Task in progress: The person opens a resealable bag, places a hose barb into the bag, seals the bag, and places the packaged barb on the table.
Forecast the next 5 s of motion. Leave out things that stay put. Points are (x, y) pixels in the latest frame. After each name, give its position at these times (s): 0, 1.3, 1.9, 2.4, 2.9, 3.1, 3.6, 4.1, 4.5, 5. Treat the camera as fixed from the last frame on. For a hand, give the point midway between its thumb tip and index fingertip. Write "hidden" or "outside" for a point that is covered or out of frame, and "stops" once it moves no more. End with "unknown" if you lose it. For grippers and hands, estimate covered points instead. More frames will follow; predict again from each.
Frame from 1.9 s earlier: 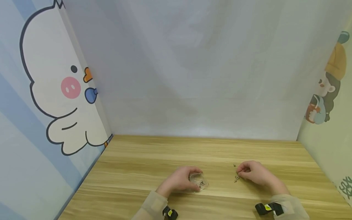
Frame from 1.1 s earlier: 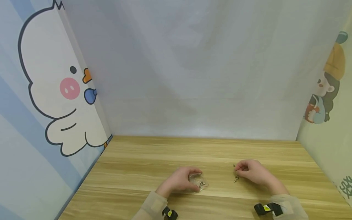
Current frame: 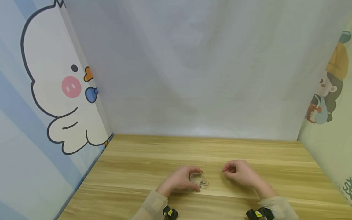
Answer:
small dark screw: (223, 172) (204, 180) (201, 177) (201, 178) hidden hidden hidden hidden hidden hidden
right hand: (218, 170) (201, 178) (197, 174) (198, 175) (199, 176) (200, 176) (204, 175) (210, 170) (215, 167) (220, 166)

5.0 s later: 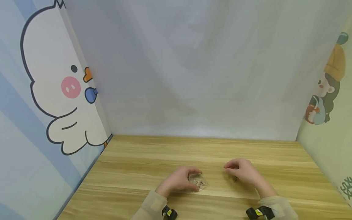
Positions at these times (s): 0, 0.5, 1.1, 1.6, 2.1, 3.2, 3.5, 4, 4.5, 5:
right hand: (219, 166) (225, 163) (228, 161) stops

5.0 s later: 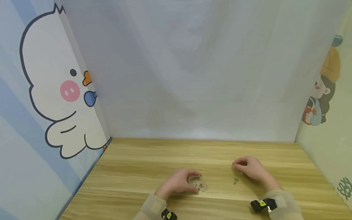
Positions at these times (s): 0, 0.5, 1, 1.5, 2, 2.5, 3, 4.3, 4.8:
small dark screw: (233, 165) (228, 165) (219, 170) (214, 174) (211, 176) (207, 181) (203, 183) hidden hidden
right hand: (227, 162) (223, 163) (215, 168) (210, 171) (207, 173) (203, 178) stops

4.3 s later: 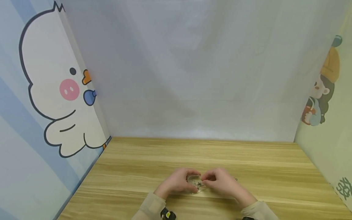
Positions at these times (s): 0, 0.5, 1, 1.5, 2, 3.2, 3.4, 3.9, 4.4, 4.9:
right hand: (198, 177) (200, 178) (209, 174) (221, 168) (220, 168) (233, 176) (231, 177) stops

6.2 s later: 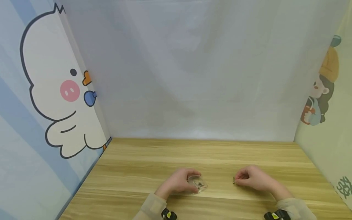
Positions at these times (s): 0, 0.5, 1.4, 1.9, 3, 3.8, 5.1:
small dark screw: (235, 180) (224, 181) (208, 183) (203, 183) (202, 181) hidden hidden
right hand: (229, 178) (219, 178) (205, 180) (200, 180) (199, 178) (206, 175) (227, 173)

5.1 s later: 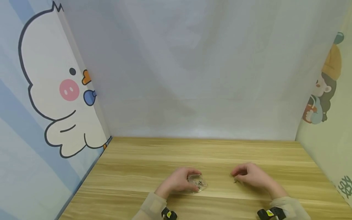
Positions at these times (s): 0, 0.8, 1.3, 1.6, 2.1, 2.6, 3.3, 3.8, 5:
small dark screw: (235, 178) (235, 178) (235, 179) (235, 179) (235, 178) (235, 177) (235, 174) (227, 174) (205, 180)
right hand: (228, 173) (229, 175) (230, 176) (230, 176) (230, 176) (230, 175) (229, 171) (222, 171) (202, 177)

